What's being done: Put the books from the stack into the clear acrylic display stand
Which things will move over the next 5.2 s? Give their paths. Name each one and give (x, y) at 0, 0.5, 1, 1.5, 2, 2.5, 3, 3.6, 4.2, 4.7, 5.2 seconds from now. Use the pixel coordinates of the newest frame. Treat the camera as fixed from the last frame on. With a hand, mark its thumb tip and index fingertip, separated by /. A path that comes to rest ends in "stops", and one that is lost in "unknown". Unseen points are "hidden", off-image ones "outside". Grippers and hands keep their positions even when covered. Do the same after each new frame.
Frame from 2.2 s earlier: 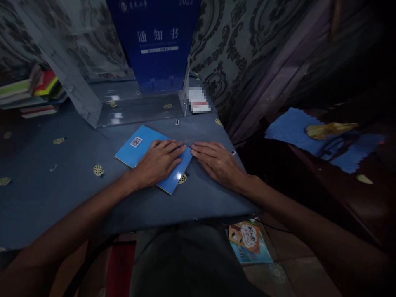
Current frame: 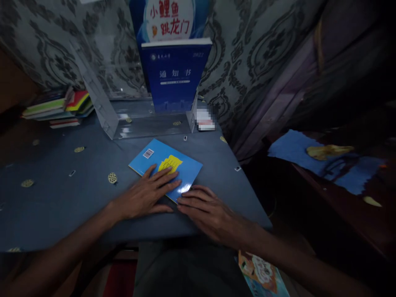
blue book with yellow heart: (166, 169) (164, 171) (173, 166) (182, 162) (180, 168) stops
left hand: (171, 210)/(182, 182) (166, 196)/(173, 174) (170, 169)/(165, 176) (158, 130)/(165, 143) (155, 149)/(156, 154) (158, 154)/(163, 146) (159, 153)/(163, 147) (160, 152)/(165, 144) (182, 149)/(188, 142) (188, 148)/(194, 142) (190, 150)/(196, 145)
right hand: (189, 213)/(176, 206) (183, 194)/(178, 168) (196, 175)/(190, 162) (201, 150)/(196, 152) (190, 151)/(196, 158) (162, 169)/(156, 155) (163, 165)/(162, 148) (185, 154)/(183, 143) (194, 148)/(187, 140) (198, 147)/(190, 138) (201, 159)/(189, 151)

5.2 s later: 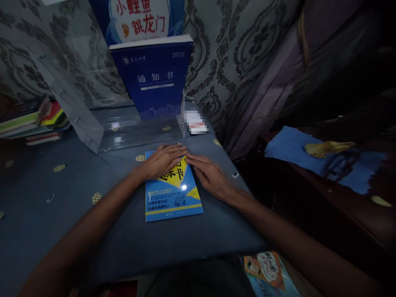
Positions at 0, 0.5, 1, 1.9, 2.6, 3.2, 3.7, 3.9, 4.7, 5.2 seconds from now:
left hand: (181, 159)/(188, 152) (182, 161)/(189, 157) (183, 168)/(190, 163) (186, 186)/(197, 179) (193, 221)/(207, 209) (192, 226)/(203, 207) (187, 244)/(193, 221) (173, 246)/(178, 223) (148, 245)/(157, 227) (146, 244)/(158, 227)
right hand: (194, 168)/(180, 160) (196, 174)/(181, 166) (200, 180)/(183, 172) (210, 204)/(187, 195) (218, 232)/(196, 223) (217, 231)/(198, 228) (215, 232)/(199, 233) (215, 232)/(199, 232) (171, 241)/(155, 236) (182, 240)/(166, 237)

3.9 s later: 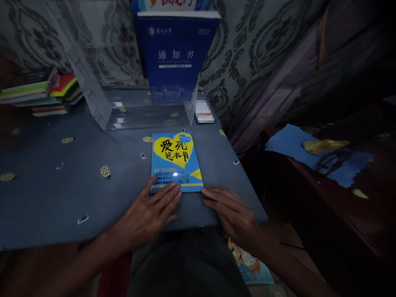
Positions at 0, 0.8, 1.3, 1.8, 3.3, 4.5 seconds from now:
left hand: (176, 213)/(183, 196) (154, 210)/(163, 197) (152, 210)/(164, 197) (153, 212)/(165, 197) (151, 219)/(162, 209) (158, 148)/(163, 141)
right hand: (215, 205)/(201, 203) (175, 209)/(161, 204) (185, 209)/(170, 205) (197, 208)/(182, 205) (196, 207)/(182, 204) (178, 146)/(171, 140)

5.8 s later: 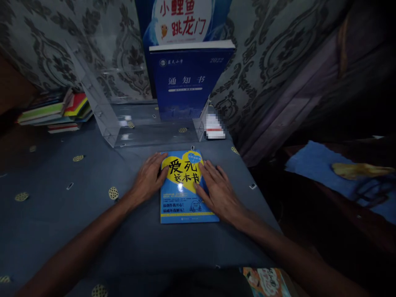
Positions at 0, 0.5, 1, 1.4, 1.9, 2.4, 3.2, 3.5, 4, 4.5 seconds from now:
blue book with yellow heart: (186, 185) (187, 186) (188, 182) (190, 183) (190, 182) (189, 182) (189, 183) (191, 184) (188, 186) (187, 176)
left hand: (167, 167)/(167, 154) (172, 166)/(173, 161) (171, 162)/(172, 157) (177, 176)/(175, 157) (179, 174)/(169, 156) (169, 170)/(166, 156) (189, 181)/(185, 164) (209, 184)/(198, 170) (173, 173)/(165, 157) (154, 149)/(163, 154)

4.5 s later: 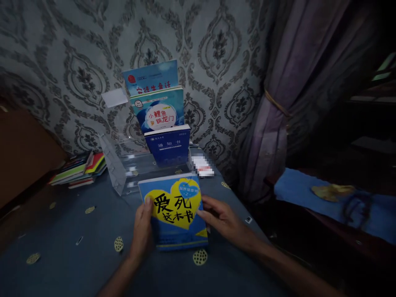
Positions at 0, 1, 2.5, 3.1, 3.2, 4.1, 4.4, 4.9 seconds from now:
blue book with yellow heart: (176, 214) (175, 195) (164, 129) (165, 135) (166, 137) (170, 146) stops
left hand: (151, 194)/(160, 197) (163, 200)/(159, 189) (153, 139)/(145, 130) (154, 144)/(147, 136) (154, 146)/(149, 137) (156, 150)/(152, 139) (156, 151)/(153, 139) (155, 150)/(153, 142)
right hand: (195, 211)/(184, 205) (190, 191)/(185, 185) (178, 132)/(175, 124) (181, 138)/(176, 133) (182, 139)/(179, 136) (185, 139)/(180, 137) (187, 139)/(182, 140) (187, 139)/(186, 135)

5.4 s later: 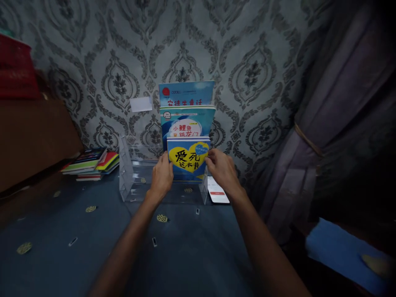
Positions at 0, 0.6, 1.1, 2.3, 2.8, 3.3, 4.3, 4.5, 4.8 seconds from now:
left hand: (170, 163)/(170, 153) (169, 163)/(170, 151) (169, 163)/(170, 152) (144, 195)/(153, 185) (170, 165)/(167, 146) (171, 166)/(169, 146) (99, 161)/(96, 158) (99, 159)/(97, 160) (90, 158)/(88, 161)
right hand: (207, 158)/(203, 153) (205, 158)/(201, 157) (205, 158)/(201, 158) (196, 203)/(195, 190) (200, 149)/(203, 137) (193, 150)/(197, 141) (165, 244)/(159, 239) (165, 244)/(160, 238) (164, 239)/(159, 238)

